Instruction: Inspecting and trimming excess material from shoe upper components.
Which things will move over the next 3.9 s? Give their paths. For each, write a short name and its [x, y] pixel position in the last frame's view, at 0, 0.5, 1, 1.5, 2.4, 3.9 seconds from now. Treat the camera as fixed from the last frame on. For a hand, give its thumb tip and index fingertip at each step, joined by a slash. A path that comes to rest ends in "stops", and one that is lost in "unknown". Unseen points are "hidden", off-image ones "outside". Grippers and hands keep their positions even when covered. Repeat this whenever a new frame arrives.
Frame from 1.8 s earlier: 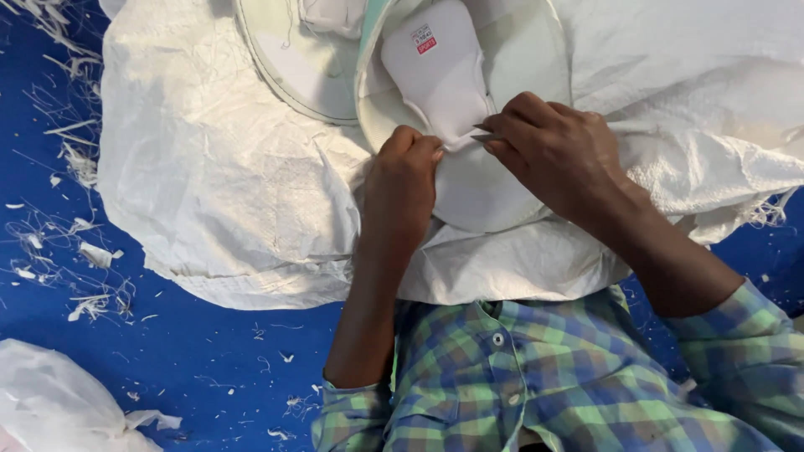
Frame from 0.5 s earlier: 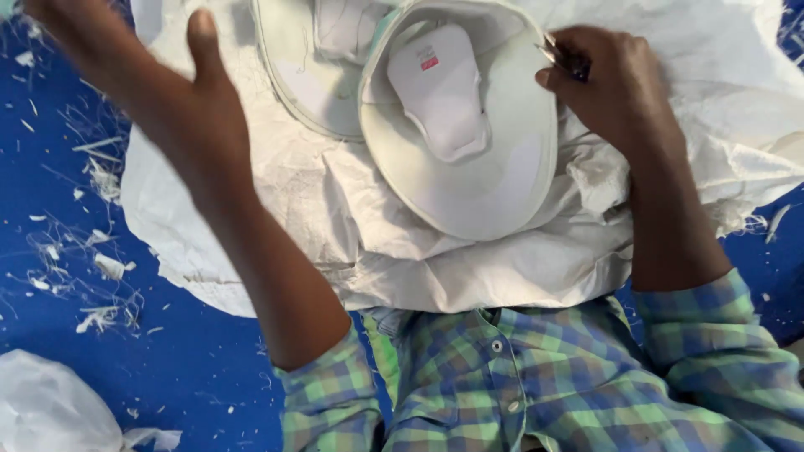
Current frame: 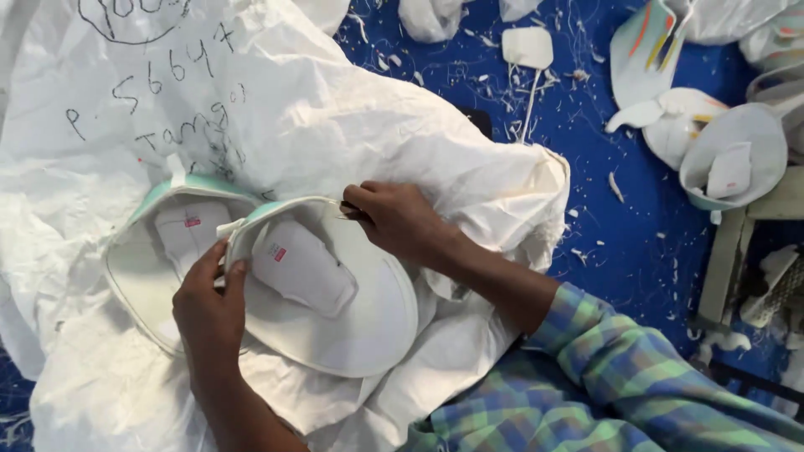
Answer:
mint and white shoe upper: [322, 284] [320, 281] [337, 310] [331, 305] [321, 271] [181, 236]
purple-handled thread snips: [352, 212] [364, 224] [344, 249] [360, 261] [369, 215] [353, 259]
left hand: [239, 258]/[222, 238] [228, 267]/[214, 242] [345, 261]/[336, 232] [338, 252]/[340, 236] [132, 248]/[108, 242] [121, 305]/[139, 254]
right hand: [347, 214]/[353, 207] [357, 216]/[362, 206] [350, 253]/[351, 241] [361, 262]/[354, 230] [356, 255]/[340, 177] [321, 268]/[309, 232]

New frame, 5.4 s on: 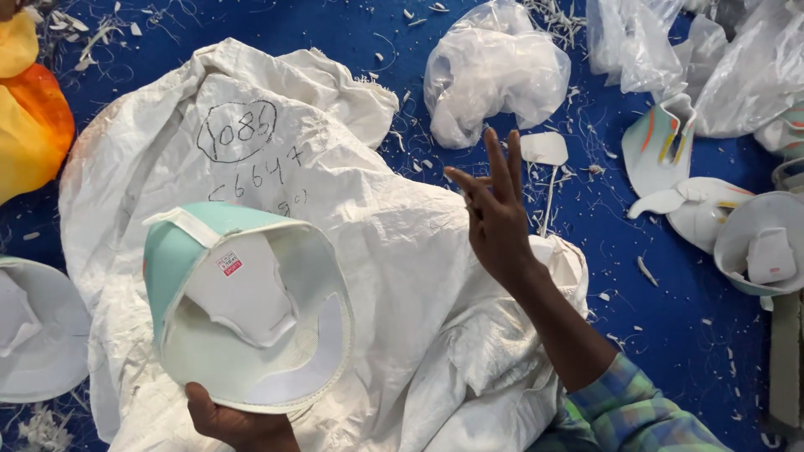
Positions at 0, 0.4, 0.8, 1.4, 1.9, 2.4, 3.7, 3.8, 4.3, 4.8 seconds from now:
mint and white shoe upper: [249, 308] [256, 307] [291, 290] [286, 281] [270, 326] [286, 323] [276, 321] [275, 322] [391, 306] [339, 301]
purple-handled thread snips: hidden hidden hidden hidden hidden [390, 330] [372, 349] [374, 347] hidden hidden
left hand: [189, 388]/[199, 330] [193, 388]/[206, 326] [221, 373]/[254, 314] [181, 377]/[244, 293] [188, 400]/[212, 334] [214, 390]/[221, 345] [203, 377]/[220, 326] [197, 368]/[223, 317] [214, 340]/[238, 310] [228, 349]/[192, 304]
right hand: [471, 190]/[447, 172] [366, 307]/[346, 289] [342, 339]/[320, 298] [383, 357]/[330, 364] [382, 325]/[368, 304] [365, 341]/[360, 323] [353, 363]/[346, 331] [354, 360]/[346, 329] [451, 269]/[437, 250] [401, 292]/[388, 278]

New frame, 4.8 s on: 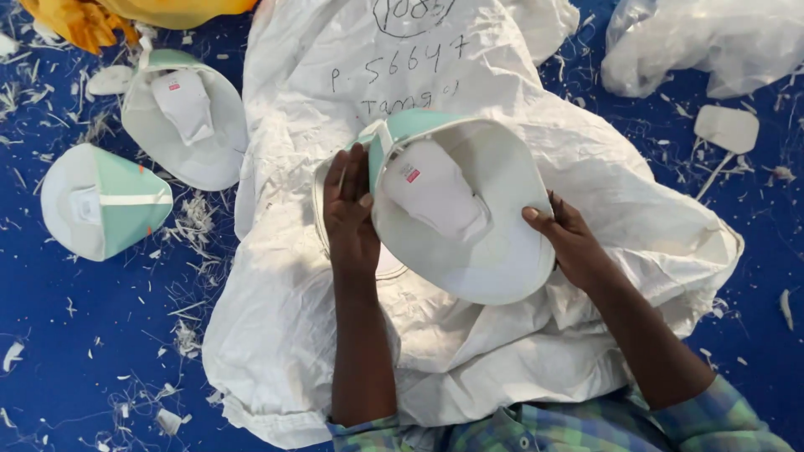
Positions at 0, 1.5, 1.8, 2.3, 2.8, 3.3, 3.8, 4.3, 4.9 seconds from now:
mint and white shoe upper: [324, 207] [324, 207] [324, 207] [388, 180] [451, 228] [455, 231] [456, 225] [483, 169] [477, 213]
purple-handled thread snips: hidden [763, 159] [687, 192] [587, 235] [510, 269] [508, 270] [511, 258] hidden hidden
left hand: [369, 199]/[351, 154] [328, 193]/[335, 164] [324, 189]/[334, 162] [316, 204]/[312, 173] [480, 219]/[470, 195] [475, 220]/[470, 221] [474, 226]/[456, 219] [400, 201]/[400, 198] [385, 191]/[430, 172]
right hand: [527, 213]/[516, 199] outside/[790, 72] [451, 224]/[438, 210] [437, 221]/[416, 208] [511, 265]/[489, 253] [508, 267]/[496, 255] [511, 263]/[498, 249] [539, 181]/[533, 160] [531, 153]/[545, 168]

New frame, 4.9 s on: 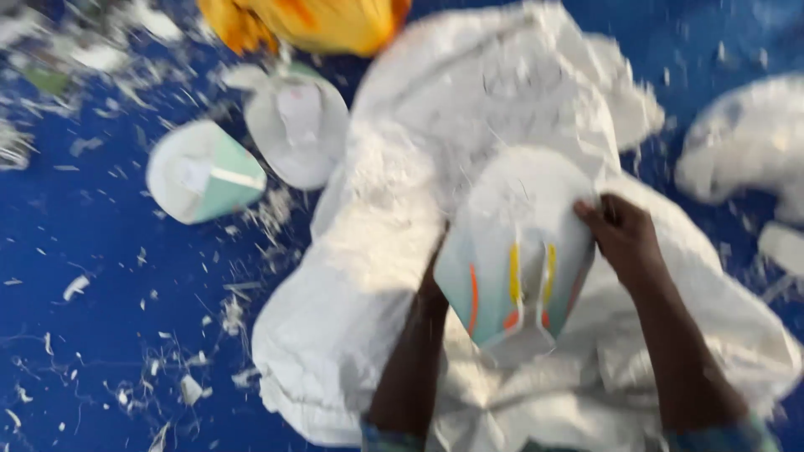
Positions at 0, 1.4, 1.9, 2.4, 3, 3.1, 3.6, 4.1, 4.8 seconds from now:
mint and white shoe upper: [518, 251] [503, 295] [518, 291] [495, 298] [502, 284] [496, 282] [503, 280] [499, 282] [488, 272]
purple-handled thread snips: hidden hidden hidden hidden hidden hidden hidden [549, 250] [525, 255]
left hand: [435, 215]/[479, 205] [463, 255]/[398, 208] [407, 237]/[401, 245] unknown
right hand: [580, 204]/[591, 221] [535, 239]/[541, 241] [545, 249]/[550, 252] [538, 257]/[548, 270] [549, 243]/[550, 255] [544, 240]/[549, 253] [529, 241]/[550, 253] [525, 243]/[541, 253] [514, 255]/[511, 230]

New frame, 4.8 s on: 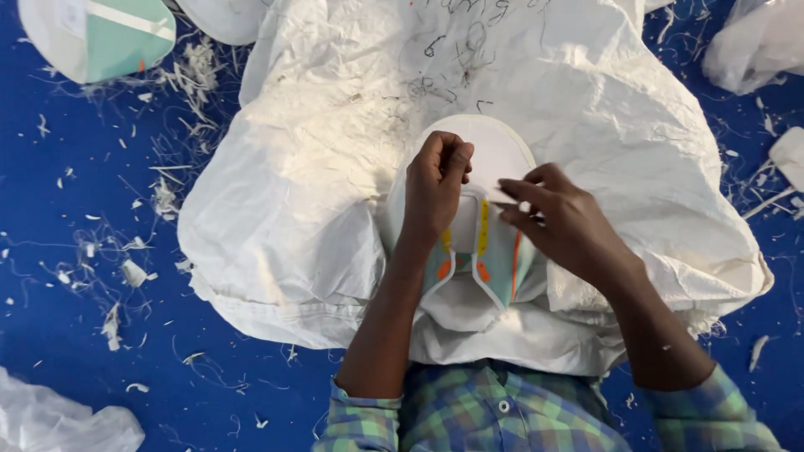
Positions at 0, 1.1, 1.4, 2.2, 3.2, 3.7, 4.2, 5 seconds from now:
mint and white shoe upper: [472, 220] [467, 226] [455, 226] [471, 230] [503, 93] [503, 106] [483, 115] [530, 24]
purple-handled thread snips: [521, 210] [494, 200] [607, 155] [544, 161] [605, 148] [652, 142] [596, 160] [597, 131]
left hand: [470, 145]/[464, 155] [442, 144]/[442, 154] [355, 80]/[319, 42] [428, 125]/[421, 129] [372, 51]/[346, 3] [423, 164]/[414, 117] [403, 177]/[384, 136] [470, 134]/[470, 96]
right hand: [508, 207]/[511, 174] [489, 203]/[492, 189] [621, 124]/[585, 111] [507, 169]/[518, 132] [586, 146]/[580, 105] [644, 127]/[604, 113] [563, 166]/[581, 114] [544, 128]/[564, 87]

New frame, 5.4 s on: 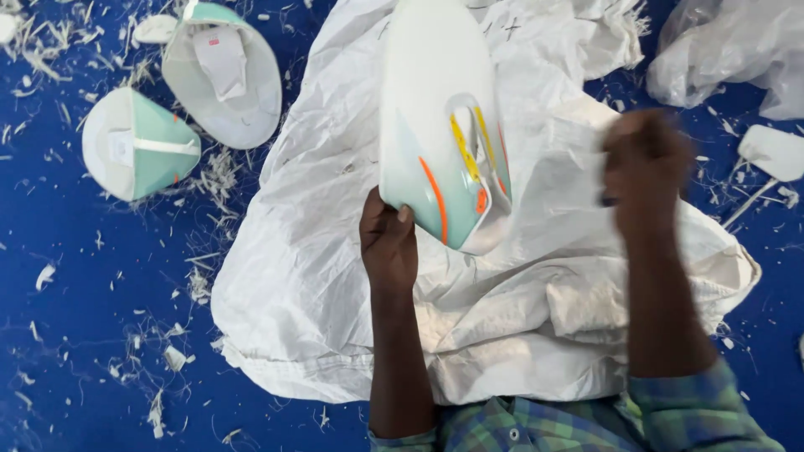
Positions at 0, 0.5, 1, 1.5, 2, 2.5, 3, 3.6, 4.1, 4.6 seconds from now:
mint and white shoe upper: [443, 126] [460, 155] [437, 156] [442, 155] [416, 174] [414, 173] [410, 177] [430, 145] [436, 150] [452, 197]
purple-handled thread snips: [613, 182] [607, 175] [601, 167] [595, 166] [494, 226] [507, 216] [532, 198] [551, 221] [538, 190] [519, 238]
left hand: [410, 212]/[407, 185] [412, 215]/[411, 193] [385, 214]/[389, 198] [382, 219]/[385, 199] [365, 212]/[368, 187] [351, 215]/[354, 186] [369, 213]/[371, 198] [351, 193]/[368, 184] [406, 191]/[416, 184] [450, 190]/[441, 197]
right hand: [619, 134]/[619, 135] [476, 197]/[484, 168] [551, 155]/[564, 148] [559, 165]/[556, 163] [471, 232]/[478, 210] [489, 231]/[486, 199] [500, 191]/[505, 186] [547, 173]/[519, 170] [522, 163]/[519, 173] [488, 246]/[495, 232]

